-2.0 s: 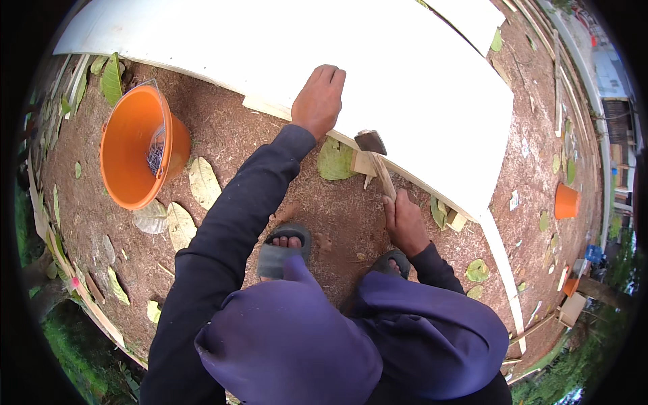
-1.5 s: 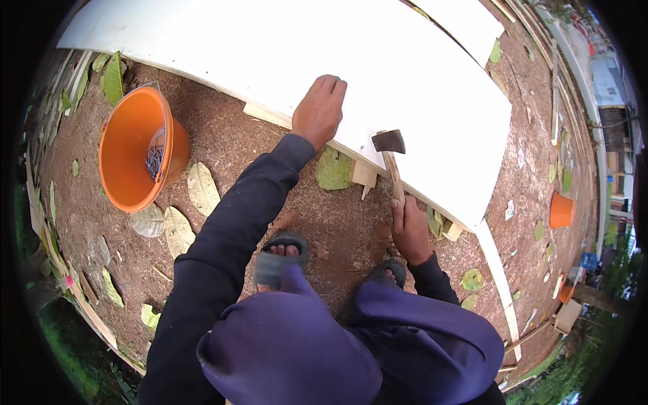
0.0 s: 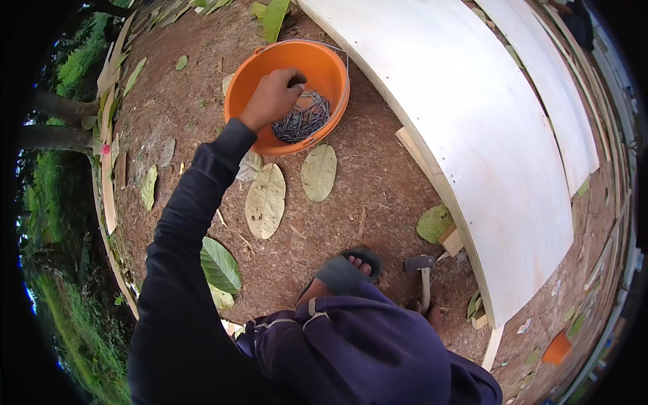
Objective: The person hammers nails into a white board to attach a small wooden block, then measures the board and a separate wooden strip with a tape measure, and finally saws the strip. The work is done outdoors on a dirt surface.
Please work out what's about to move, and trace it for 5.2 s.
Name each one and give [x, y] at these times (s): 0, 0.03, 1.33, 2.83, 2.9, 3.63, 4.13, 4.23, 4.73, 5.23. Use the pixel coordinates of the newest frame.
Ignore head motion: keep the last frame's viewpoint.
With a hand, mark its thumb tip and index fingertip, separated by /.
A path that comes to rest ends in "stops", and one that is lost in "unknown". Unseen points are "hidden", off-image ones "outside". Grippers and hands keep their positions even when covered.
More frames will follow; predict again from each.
hatchet with wooden handle: [424, 280] [425, 281] [424, 280] [450, 290] [450, 290] [450, 290] [450, 290] [450, 290] [450, 290] [443, 287]
small wooden block: [452, 241] [452, 241] [452, 241] [452, 241] [452, 241] [452, 241] [454, 237] [452, 234] [458, 251] [465, 261]
handful of nails: hidden hidden [289, 100] [423, 290] [420, 290] [423, 286] [425, 204] [426, 204] [424, 196] hidden
steel nail: hidden hidden hidden hidden hidden [422, 287] hidden hidden hidden [442, 213]
left hand: [309, 89]/[308, 84] [300, 87]/[298, 83] [285, 99]/[299, 90] [432, 286]/[432, 283] [430, 287]/[432, 284] [422, 290]/[419, 291] [438, 187]/[438, 190] [439, 186]/[439, 189] [437, 179]/[438, 182] [446, 225]/[447, 223]
right hand: [417, 304]/[429, 303] [416, 304]/[428, 303] [416, 303]/[426, 306] [432, 297]/[430, 294] [429, 296]/[428, 293] [436, 290]/[434, 288] [429, 236]/[442, 242] [429, 230]/[445, 239] [437, 247]/[452, 256] [407, 284]/[422, 284]

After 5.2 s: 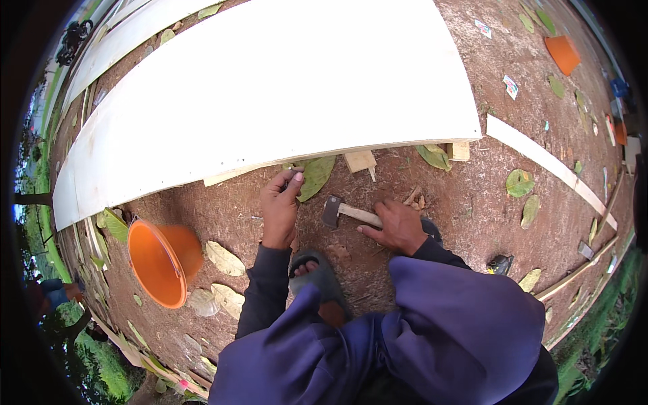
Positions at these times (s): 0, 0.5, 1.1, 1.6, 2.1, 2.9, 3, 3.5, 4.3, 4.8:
hatchet with wooden handle: [356, 214] [387, 207] [412, 163] [386, 150] [386, 145] [387, 148] [405, 119] [420, 106] [398, 151] [416, 131]
steel nail: [295, 170] [352, 130] [351, 131] [354, 134] [356, 135] [353, 140] stops
left hand: [300, 176]/[304, 171] [350, 136]/[349, 133] [350, 138]/[349, 136] [352, 140]/[351, 134] [354, 140]/[353, 134] [321, 110]/[315, 116] [319, 109]/[312, 116] [312, 111]/[307, 118] [327, 107]/[320, 112] [327, 107]/[320, 112]
right hand: [366, 228]/[378, 209] [399, 236]/[400, 221] [421, 208]/[416, 199] [411, 191]/[415, 185] [411, 187]/[415, 177] [411, 186]/[415, 182] [423, 174]/[426, 162] [434, 174]/[434, 165] [413, 184]/[425, 186] [421, 182]/[428, 177]

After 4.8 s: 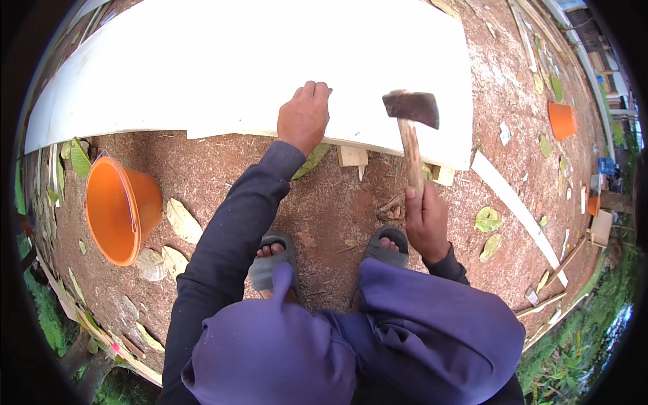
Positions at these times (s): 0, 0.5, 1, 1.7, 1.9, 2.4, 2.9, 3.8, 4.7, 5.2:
hatchet with wooden handle: [410, 142] [455, 123] [415, 140] [351, 217] stops
small wooden block: [352, 156] [352, 156] [352, 156] [352, 156] [339, 156] [393, 160] stops
handful of nails: hidden hidden hidden hidden hidden hidden [336, 193] [364, 197] hidden hidden
steel nail: hidden hidden hidden hidden hidden hidden hidden [374, 198] [371, 185] [385, 196]
left hand: [328, 94]/[320, 98] [319, 93]/[310, 99] [315, 92]/[306, 98] [302, 136]/[302, 150] [299, 126]/[302, 139] [301, 126]/[303, 136] [334, 174]/[341, 169] [364, 201]/[363, 197] [371, 182]/[369, 177] [380, 199]/[383, 192]
right hand: [406, 190]/[411, 188] [436, 182]/[429, 183] [404, 187]/[406, 187] [358, 201]/[380, 187] [325, 172]/[358, 162] [375, 170]/[401, 163] [340, 208]/[345, 199] [381, 191]/[379, 196] [390, 199]/[392, 195] [386, 204]/[389, 203]

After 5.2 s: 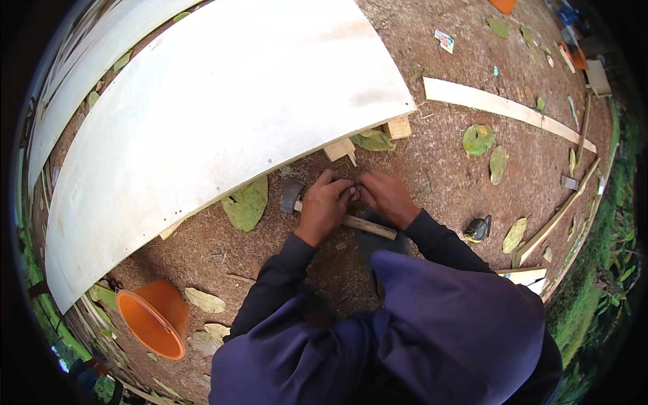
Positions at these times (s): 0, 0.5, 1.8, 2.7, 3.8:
hatchet with wooden handle: [349, 221] [349, 221] [412, 151] [377, 130] [435, 99]
steel nail: [355, 184] [349, 168] [336, 122] [339, 121] [338, 128]
left hand: [350, 191]/[350, 182] [346, 173]/[344, 169] [334, 126]/[333, 121] [337, 126]/[335, 122] [283, 112]/[278, 114]
right hand: [362, 190]/[364, 187] [366, 188]/[370, 174] [406, 203]/[400, 195] [397, 182]/[402, 166] [426, 168]/[430, 155]

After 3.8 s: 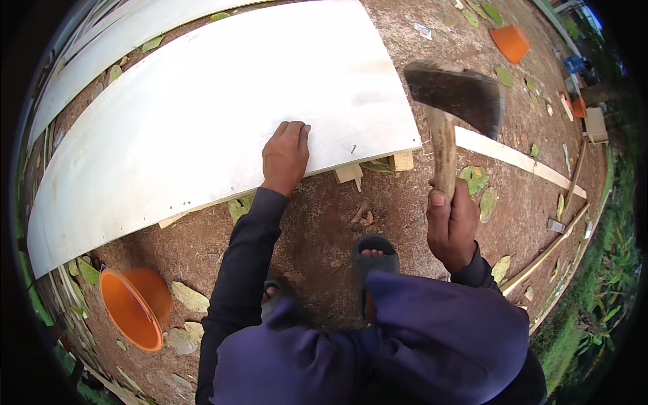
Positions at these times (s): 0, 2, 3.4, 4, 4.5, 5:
hatchet with wooden handle: [444, 137] [559, 114] [428, 174] [390, 186] [348, 207] [352, 204]
left hand: [307, 127]/[301, 128] [304, 148]/[306, 141] [317, 139]/[315, 140] [306, 142]/[304, 139] [340, 222]/[345, 209] [334, 220]/[338, 209]
right hand: [432, 194]/[435, 184] [468, 166]/[455, 164] [407, 200]/[415, 191] [392, 220]/[399, 217] [341, 236]/[343, 232] [345, 232]/[343, 227]

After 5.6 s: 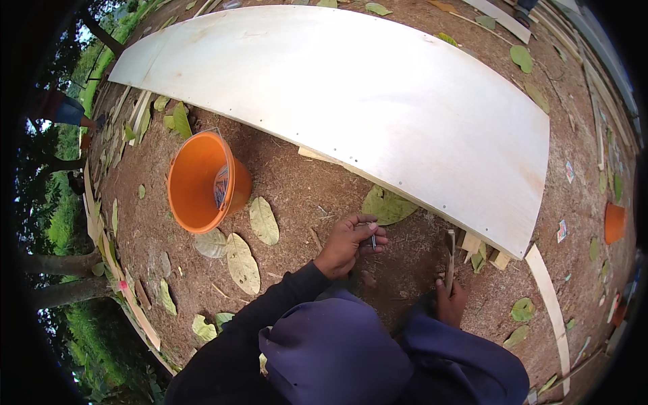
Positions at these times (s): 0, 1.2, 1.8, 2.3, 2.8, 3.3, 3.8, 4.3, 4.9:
hatchet with wooden handle: [451, 261] [418, 265] [418, 265] [418, 265] [418, 265] [418, 265] [418, 265] [418, 265] hidden
yellow and black tape measure: [470, 365] [470, 365] [470, 365] [470, 365] [464, 362] [490, 307] [481, 188] [565, 143] [584, 171]
left hand: [373, 224]/[376, 220] [251, 195]/[228, 179] [220, 205]/[215, 195] [281, 155]/[259, 132] [437, 223]/[443, 196] [465, 293]/[474, 273] [476, 188]/[467, 185] outside [423, 30]/[416, 30]
right hand: [439, 282]/[439, 282] [521, 247]/[525, 246] [515, 247]/[519, 244] [486, 279]/[501, 280] [450, 369]/[470, 359] [470, 320]/[499, 297] [469, 213]/[471, 169] [551, 165]/[546, 151] [581, 184]/[579, 176]

